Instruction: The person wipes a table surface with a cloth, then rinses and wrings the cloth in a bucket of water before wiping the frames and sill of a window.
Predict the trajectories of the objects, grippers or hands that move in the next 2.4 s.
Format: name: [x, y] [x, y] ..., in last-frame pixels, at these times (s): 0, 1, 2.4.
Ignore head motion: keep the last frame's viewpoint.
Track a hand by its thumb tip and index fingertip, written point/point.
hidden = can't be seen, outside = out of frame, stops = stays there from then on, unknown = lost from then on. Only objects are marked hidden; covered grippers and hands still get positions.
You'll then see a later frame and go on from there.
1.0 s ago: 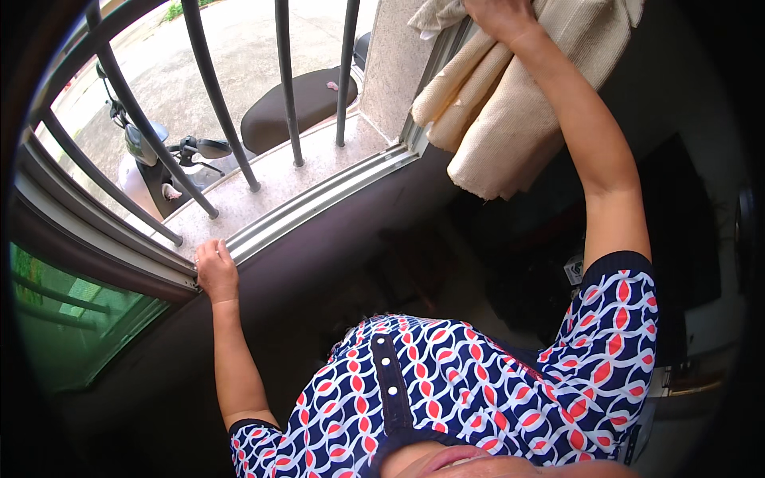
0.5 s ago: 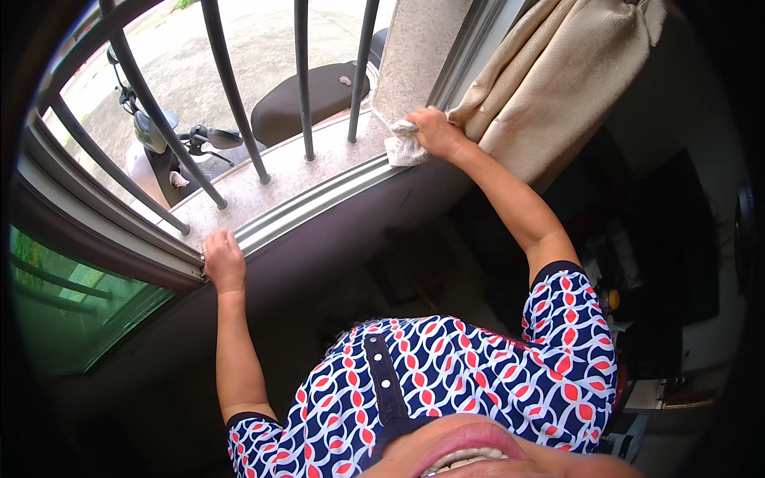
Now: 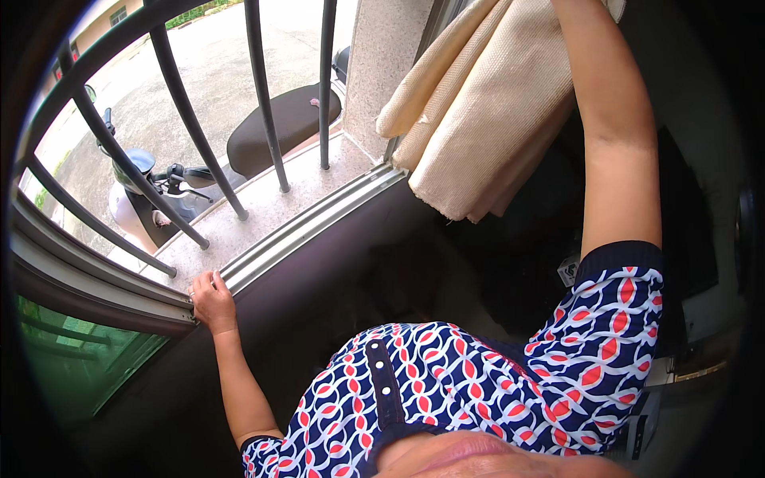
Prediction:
white cleaning cloth: [387, 167] [378, 190] [325, 235]
left hand: [215, 274]/[212, 277] [258, 294]/[252, 288] [348, 419]/[340, 414]
right hand: outside [375, 208]/[378, 187] [336, 232]/[325, 231]

